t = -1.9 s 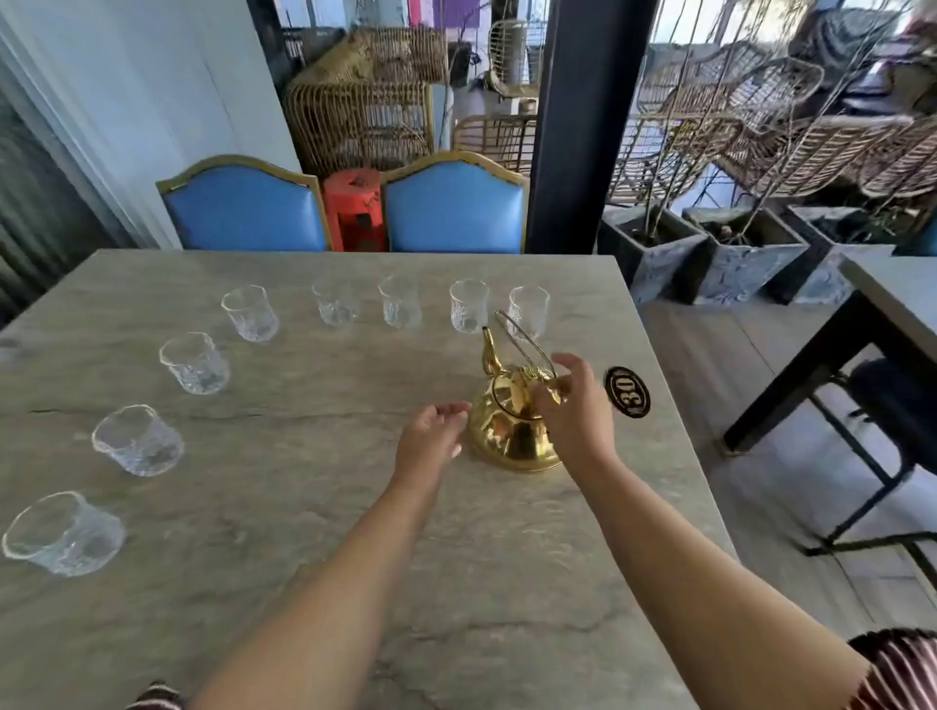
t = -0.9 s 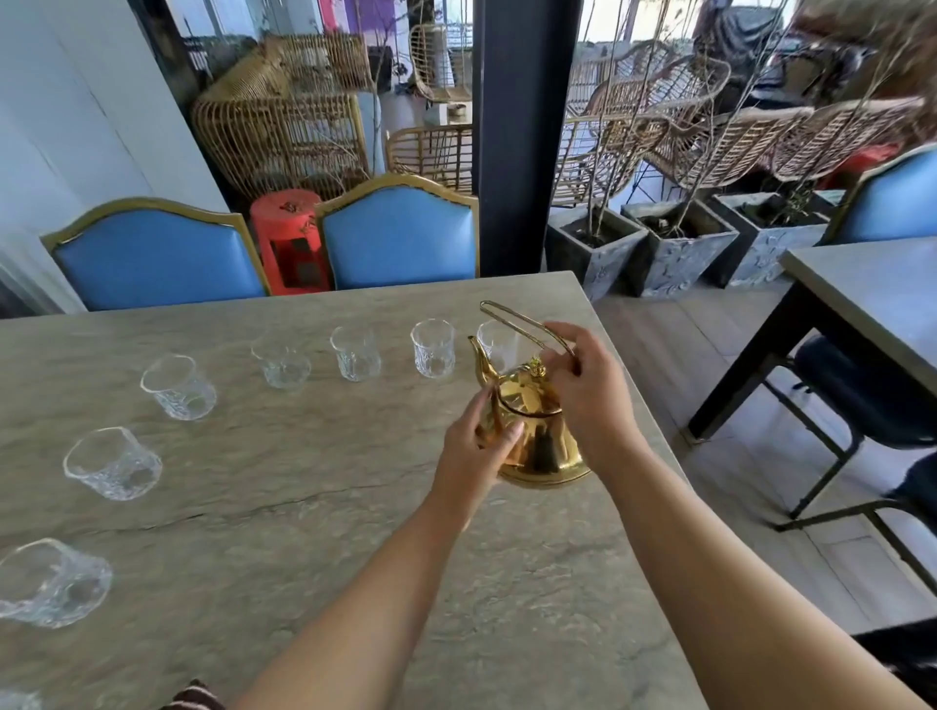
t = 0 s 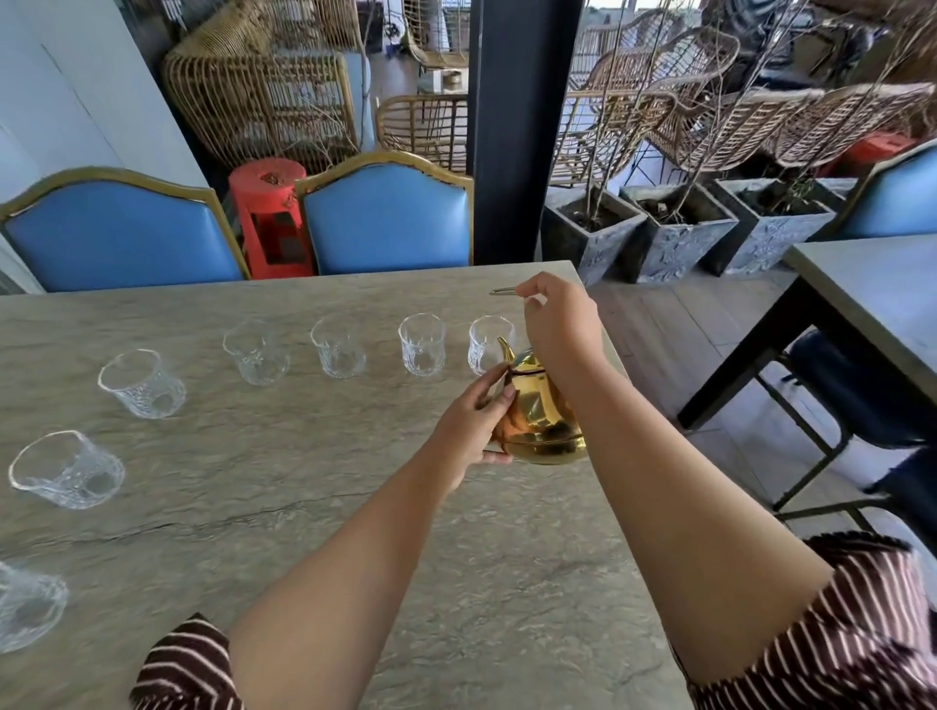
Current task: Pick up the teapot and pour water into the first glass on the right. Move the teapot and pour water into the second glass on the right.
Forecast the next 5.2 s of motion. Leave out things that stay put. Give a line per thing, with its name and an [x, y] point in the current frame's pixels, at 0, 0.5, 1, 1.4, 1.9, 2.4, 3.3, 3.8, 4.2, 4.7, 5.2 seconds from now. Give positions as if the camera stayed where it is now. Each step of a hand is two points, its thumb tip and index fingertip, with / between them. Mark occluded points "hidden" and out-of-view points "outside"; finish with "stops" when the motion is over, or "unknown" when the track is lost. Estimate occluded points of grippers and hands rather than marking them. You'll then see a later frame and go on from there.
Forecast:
gold metal teapot: [545, 410] [542, 405] [541, 405] [543, 405] [545, 407] [542, 419] [456, 402] [457, 404] [452, 400] stops
left hand: [513, 391]/[508, 365] [511, 389]/[506, 365] [510, 390]/[506, 364] [512, 390]/[509, 365] [513, 393]/[509, 365] [516, 405]/[513, 370] [427, 393]/[425, 362] stops
right hand: [543, 296]/[524, 286] [536, 291]/[517, 284] [535, 291]/[516, 284] [537, 291]/[516, 281] [541, 293]/[521, 282] [556, 321]/[540, 307] [450, 292]/[433, 283] [442, 291]/[428, 288] [437, 287]/[421, 285] stops

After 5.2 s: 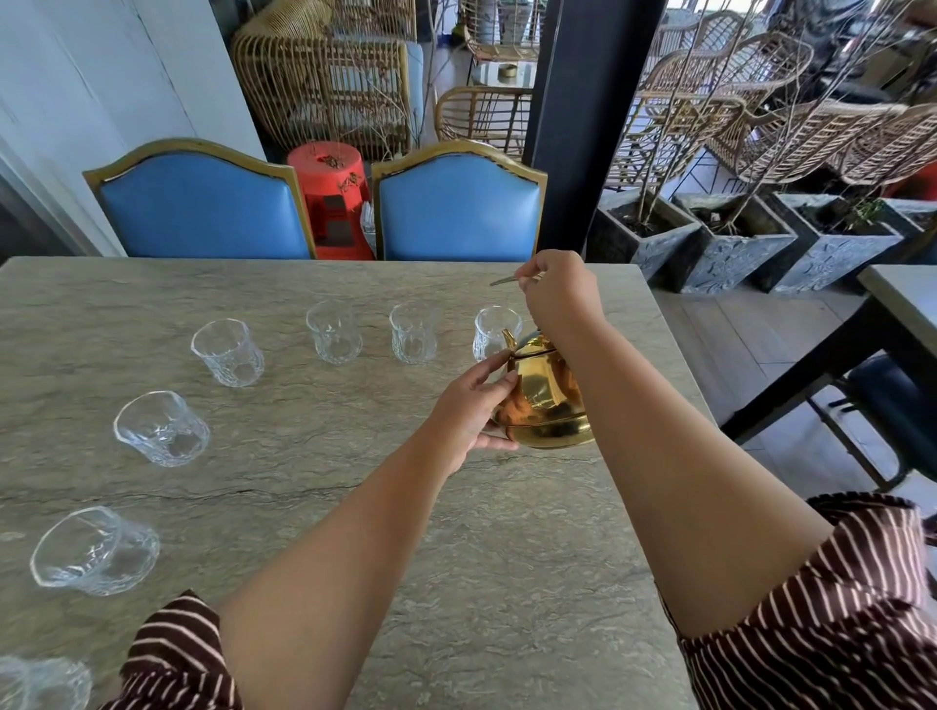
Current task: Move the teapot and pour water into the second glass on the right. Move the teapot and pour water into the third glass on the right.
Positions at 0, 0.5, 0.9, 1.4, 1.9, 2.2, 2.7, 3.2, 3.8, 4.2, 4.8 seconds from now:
gold metal teapot: [546, 391] [551, 390] [551, 399] [527, 401] [456, 387] [450, 377] [445, 379] [449, 374] [450, 375] [453, 372] [452, 389]
left hand: [516, 379]/[514, 355] [521, 378]/[519, 353] [526, 388]/[520, 358] [503, 395]/[490, 361] [443, 395]/[424, 346] [431, 381]/[418, 338] [428, 382]/[416, 344] [430, 378]/[420, 338] [430, 379]/[421, 339] [432, 377]/[422, 340] [439, 397]/[420, 345]
right hand: [537, 277]/[519, 277] [541, 274]/[523, 273] [551, 289]/[537, 284] [539, 324]/[525, 298] [445, 280]/[436, 272] [433, 265]/[416, 260] [423, 270]/[406, 267] [426, 264]/[409, 258] [426, 269]/[408, 261] [427, 267]/[409, 260] [448, 287]/[434, 278]

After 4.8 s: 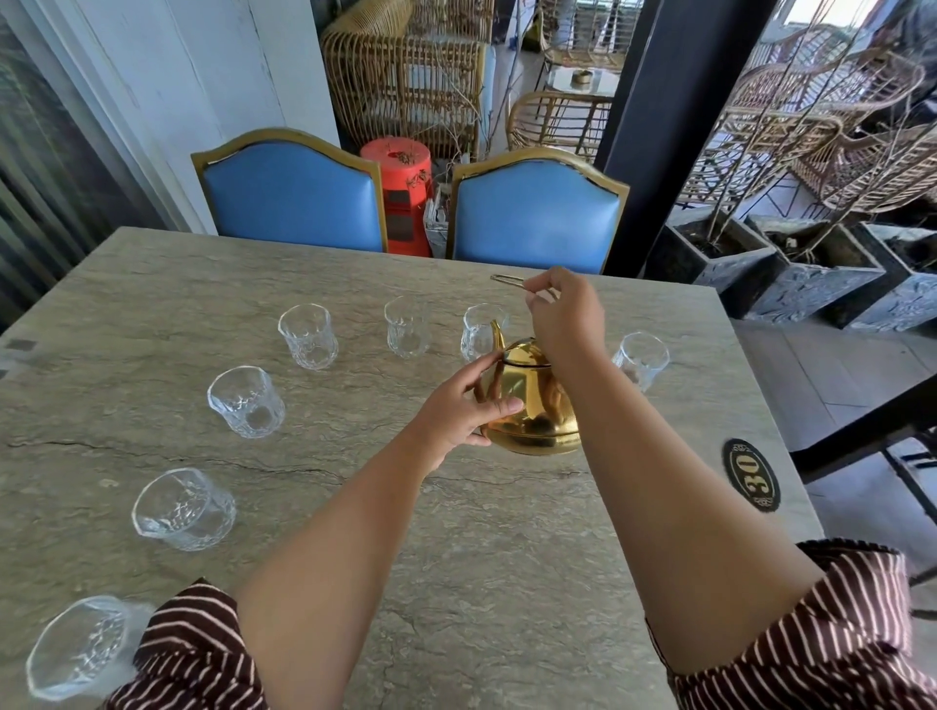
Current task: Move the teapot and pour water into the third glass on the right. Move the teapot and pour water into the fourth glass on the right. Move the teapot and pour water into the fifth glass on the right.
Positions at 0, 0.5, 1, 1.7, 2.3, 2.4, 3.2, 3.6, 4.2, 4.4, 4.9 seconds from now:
gold metal teapot: [533, 398] [508, 399] [451, 374] [447, 370] [446, 369] [446, 369] [444, 369] [443, 380] [398, 389] [368, 388] [355, 375]
left hand: [521, 405]/[502, 350] [499, 416]/[468, 355] [440, 382]/[422, 338] [431, 378]/[416, 339] [429, 376]/[413, 339] [429, 375]/[414, 337] [429, 375]/[414, 337] [433, 393]/[416, 343] [384, 426]/[351, 358] [376, 433]/[339, 351] [351, 404]/[316, 343]
right hand: [541, 296]/[527, 285] [511, 306]/[506, 295] [444, 276]/[422, 264] [427, 267]/[403, 262] [425, 268]/[400, 261] [426, 267]/[401, 260] [423, 268]/[398, 260] [436, 283]/[416, 273] [401, 306]/[391, 295] [360, 302]/[345, 292] [313, 275]/[298, 275]

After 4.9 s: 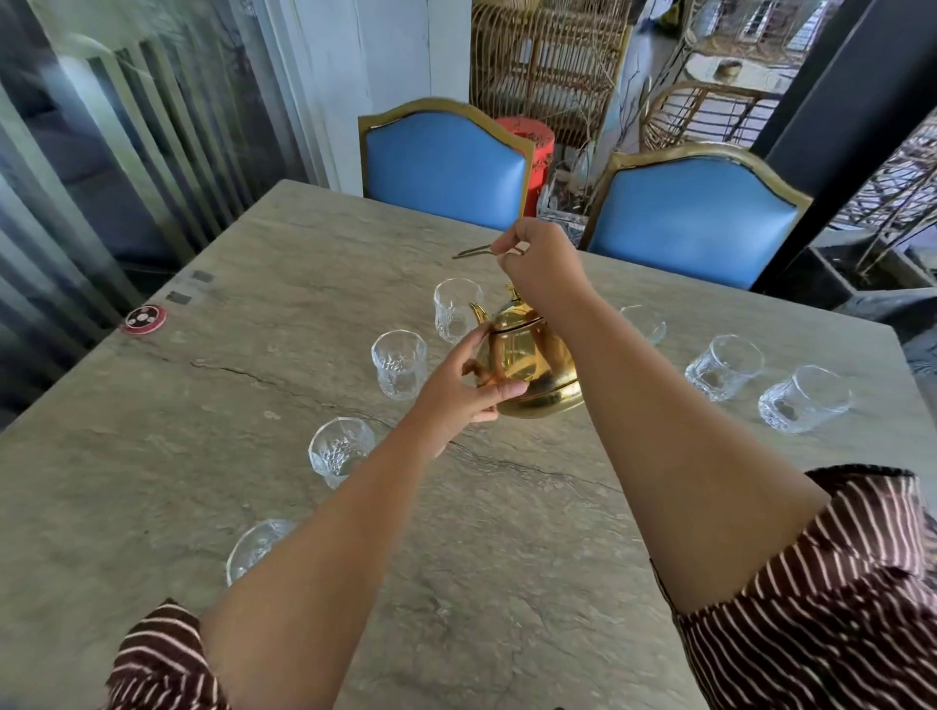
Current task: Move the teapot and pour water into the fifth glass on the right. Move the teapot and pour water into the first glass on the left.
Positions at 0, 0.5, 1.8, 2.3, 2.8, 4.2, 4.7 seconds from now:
gold metal teapot: [531, 360] [529, 355] [515, 355] [519, 355] [518, 355] [498, 436] [480, 428]
left hand: [527, 389]/[491, 321] [520, 383]/[488, 319] [507, 381]/[477, 318] [510, 380]/[482, 317] [510, 381]/[480, 318] [503, 479]/[452, 385] [482, 462]/[433, 382]
right hand: [512, 254]/[496, 251] [507, 246]/[484, 246] [491, 246]/[465, 244] [493, 244]/[467, 244] [488, 243]/[464, 243] [477, 335]/[448, 323] [431, 310]/[413, 307]

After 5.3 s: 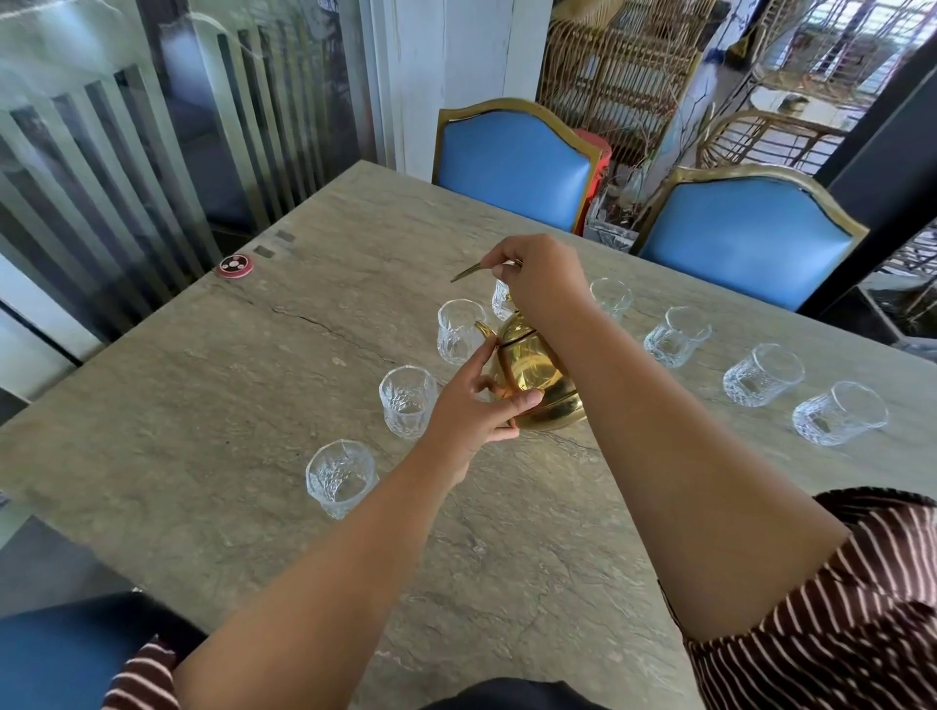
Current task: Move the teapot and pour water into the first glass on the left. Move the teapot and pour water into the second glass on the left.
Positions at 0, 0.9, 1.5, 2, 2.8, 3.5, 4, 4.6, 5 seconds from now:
gold metal teapot: [539, 373] [534, 374] [534, 374] [536, 374] [538, 396] [527, 489] [509, 489] [495, 481] [498, 478]
left hand: [541, 398]/[497, 334] [537, 399]/[494, 335] [535, 398]/[493, 333] [536, 399]/[496, 335] [544, 436]/[506, 351] [551, 544]/[484, 430] [516, 527]/[457, 434] [501, 528]/[442, 431] [502, 524]/[447, 433]
right hand: [505, 262]/[488, 260] [501, 261]/[480, 260] [497, 261]/[476, 262] [499, 261]/[476, 262] [541, 297]/[521, 291] [524, 375]/[500, 367] [458, 360]/[439, 362] [436, 350]/[411, 353] [439, 348]/[415, 351]

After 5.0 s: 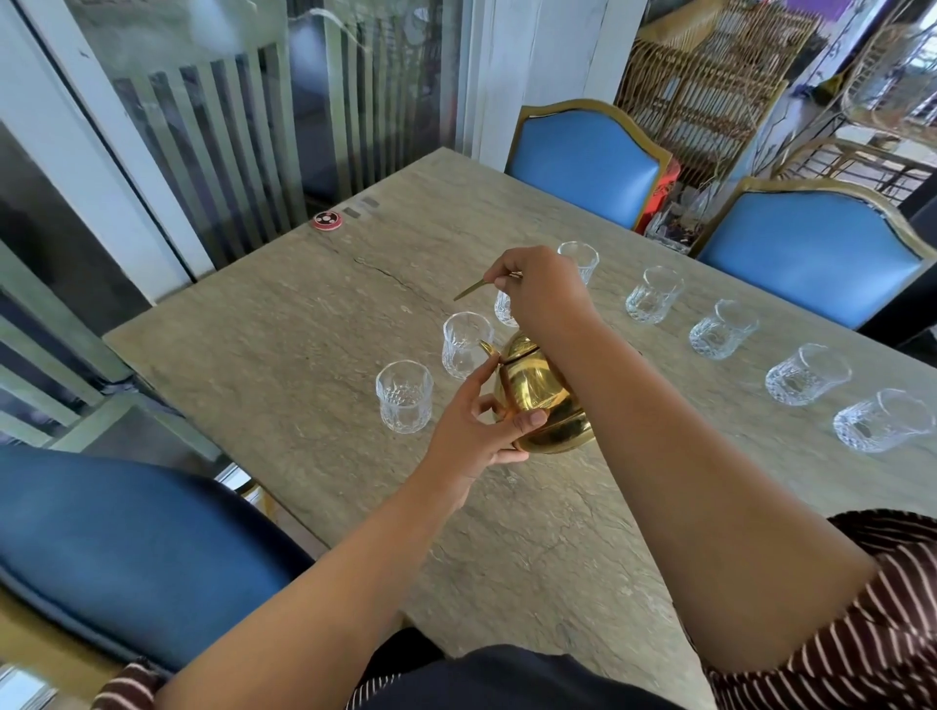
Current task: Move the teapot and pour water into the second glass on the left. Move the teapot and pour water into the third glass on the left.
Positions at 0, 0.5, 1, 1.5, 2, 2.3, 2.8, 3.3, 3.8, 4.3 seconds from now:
gold metal teapot: [545, 392] [546, 392] [547, 393] [550, 392] [547, 399] [553, 413] [531, 453] [482, 462] [464, 460] [461, 466]
left hand: [546, 420]/[505, 353] [551, 419]/[505, 356] [549, 418]/[507, 357] [549, 417]/[508, 355] [545, 427]/[506, 360] [550, 453]/[516, 371] [533, 498]/[491, 407] [477, 503]/[442, 414] [455, 498]/[427, 414] [453, 507]/[425, 417]
right hand: [510, 276]/[489, 278] [510, 275]/[490, 278] [511, 273]/[490, 276] [516, 272]/[491, 274] [528, 282]/[508, 284] [557, 310]/[537, 303] [521, 346]/[501, 330] [431, 332]/[416, 328] [413, 327]/[396, 324] [412, 332]/[393, 330]

